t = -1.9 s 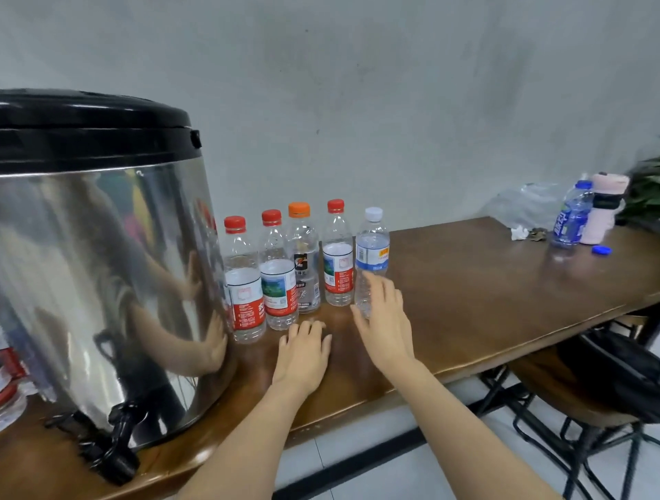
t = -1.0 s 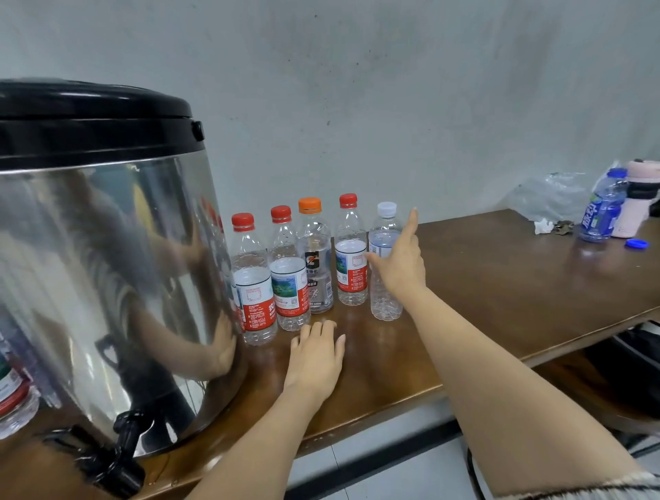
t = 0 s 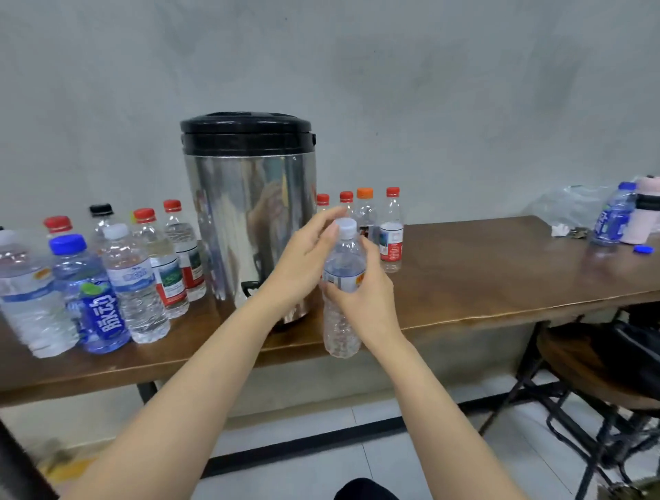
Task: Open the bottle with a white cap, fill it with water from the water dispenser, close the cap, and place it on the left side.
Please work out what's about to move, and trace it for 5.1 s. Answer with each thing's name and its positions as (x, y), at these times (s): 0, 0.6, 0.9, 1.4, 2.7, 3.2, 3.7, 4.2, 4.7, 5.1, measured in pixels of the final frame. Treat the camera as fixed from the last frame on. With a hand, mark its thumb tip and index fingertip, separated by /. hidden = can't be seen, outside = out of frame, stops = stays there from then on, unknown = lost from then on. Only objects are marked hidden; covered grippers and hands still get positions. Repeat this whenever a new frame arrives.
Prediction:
clear bottle with blue, white and orange label: (343, 291) (288, 332) (285, 336) (276, 342) (272, 389) stops
white bottle cap: (346, 227) (271, 272) (271, 274) (255, 284) hidden (189, 334) stops
black dispenser tap lever: (251, 289) (251, 289) (251, 289) (251, 289) (251, 289) (256, 293) (253, 309) (243, 314) stops
left hand: (336, 223)/(346, 206) (290, 267)/(281, 245) (287, 272)/(285, 250) (273, 283)/(275, 262) (236, 284)/(241, 270) (261, 296)/(264, 285) (257, 331)/(254, 320) (242, 320)/(244, 317) (236, 317)/(246, 312) (236, 317)/(246, 313)
right hand: (320, 284)/(354, 235) (262, 332)/(295, 276) (260, 336)/(293, 280) (254, 344)/(284, 289) (255, 380)/(283, 337) stops

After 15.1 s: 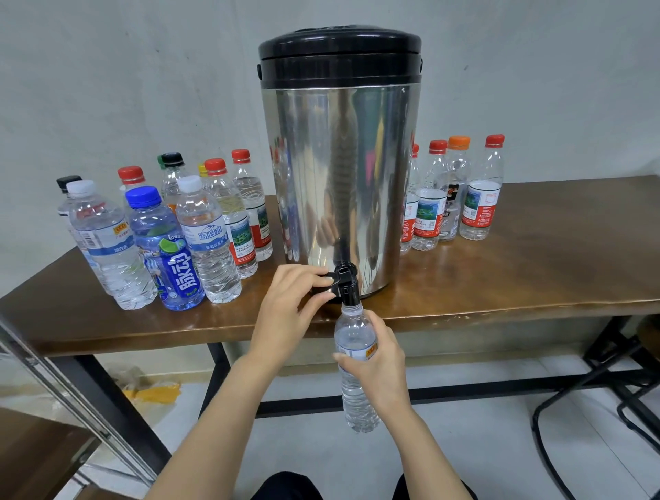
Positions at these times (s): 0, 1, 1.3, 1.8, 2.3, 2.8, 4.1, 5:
clear bottle with blue, white and orange label: (357, 365) (357, 364) (358, 365) (356, 371) (341, 379) (302, 358) (254, 298) (242, 248)
white bottle cap: hidden hidden hidden (272, 302) (282, 283) (286, 275) (238, 216) (229, 188)
black dispenser tap lever: (332, 280) (345, 270) (346, 265) (342, 259) stops
left hand: (331, 292)/(330, 284) (345, 260)/(347, 268) (350, 261)/(362, 257) (276, 303)/(281, 286) (286, 281)/(284, 271) (291, 274)/(293, 257) (194, 236)/(193, 208) (182, 281)/(102, 274)
right hand: (333, 357)/(359, 311) (334, 357)/(359, 311) (335, 357)/(358, 311) (332, 363)/(357, 318) (314, 376)/(340, 316) (274, 354)/(301, 285) (226, 294)/(259, 222) (211, 301)/(273, 251)

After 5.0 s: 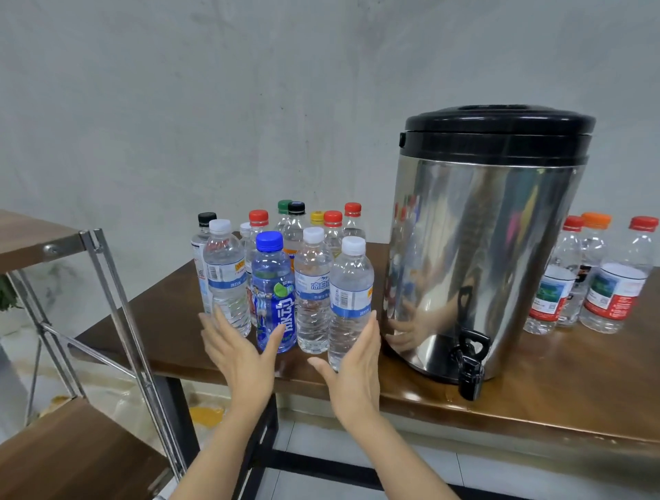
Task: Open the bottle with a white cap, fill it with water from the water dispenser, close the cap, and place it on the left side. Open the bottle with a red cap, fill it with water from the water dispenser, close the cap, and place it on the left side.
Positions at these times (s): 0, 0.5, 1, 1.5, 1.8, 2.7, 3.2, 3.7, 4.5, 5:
clear bottle with blue, white and orange label: (351, 304) (351, 282) (345, 273) (338, 267) (338, 269) (344, 278) stops
white bottle cap: (354, 245) (354, 230) (346, 226) (338, 221) stops
clear bottle with red and white label: (619, 278) (619, 278) (619, 278) (619, 278) (619, 278) (619, 278) (619, 278) (619, 278) (618, 283) (658, 322)
red bottle cap: (643, 223) (643, 223) (643, 223) (643, 223) (643, 223) (643, 223) (643, 223) (643, 223) (652, 229) outside
blue drink bottle with blue cap: (273, 293) (272, 293) (269, 289) (266, 282) (265, 282) (271, 285) stops
white-capped bottle with pale blue label: (313, 291) (313, 287) (308, 283) (304, 277) (303, 277) (308, 280) stops
left hand: (284, 326)/(216, 306) (282, 325)/(209, 292) (292, 324)/(211, 293) (292, 312)/(216, 288) (286, 315)/(214, 287) (544, 445)/(542, 438) (597, 370)/(590, 350) (603, 352)/(593, 335) (601, 349)/(587, 331) outside/(635, 303)
right hand: (308, 353)/(379, 312) (299, 335)/(372, 294) (292, 328)/(365, 286) (287, 322)/(358, 282) (291, 323)/(357, 284) (561, 451)/(545, 437) (645, 399)/(637, 386) (652, 321)/outside (622, 271)/(641, 222) outside

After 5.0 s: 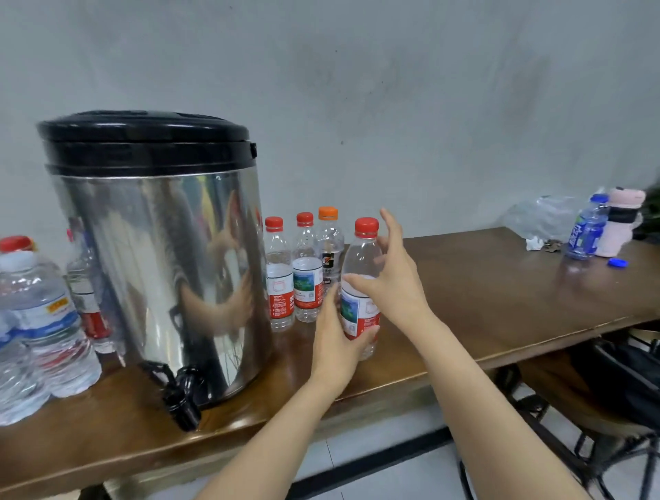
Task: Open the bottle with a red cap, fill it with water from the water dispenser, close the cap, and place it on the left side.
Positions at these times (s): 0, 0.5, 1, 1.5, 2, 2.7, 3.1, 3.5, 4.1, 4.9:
clear bottle with red and white label: (361, 292) (289, 376) (168, 466) (143, 489) (154, 489) (235, 489) (226, 484) stops
red bottle cap: (366, 226) (282, 311) (63, 444) (38, 456) (5, 439) (50, 445) (42, 449) stops
black dispenser tap lever: (157, 373) (157, 373) (157, 373) (157, 373) (157, 373) (157, 373) (157, 373) (163, 373) (156, 401) (152, 400)
left hand: (379, 325)/(341, 281) (230, 414)/(223, 353) (86, 413)/(101, 376) (54, 431)/(93, 389) (52, 411)/(42, 396) (80, 425)/(61, 407) (166, 389)/(169, 340) (180, 380)/(176, 366) (157, 419)/(159, 412) (136, 412)/(149, 413)
right hand: (343, 276)/(381, 209) (239, 408)/(286, 331) outside/(139, 400) outside/(111, 421) outside/(133, 429) outside/(228, 438) (171, 499)/(221, 427) (173, 495)/(221, 423) (172, 499)/(220, 424) outside/(220, 425)

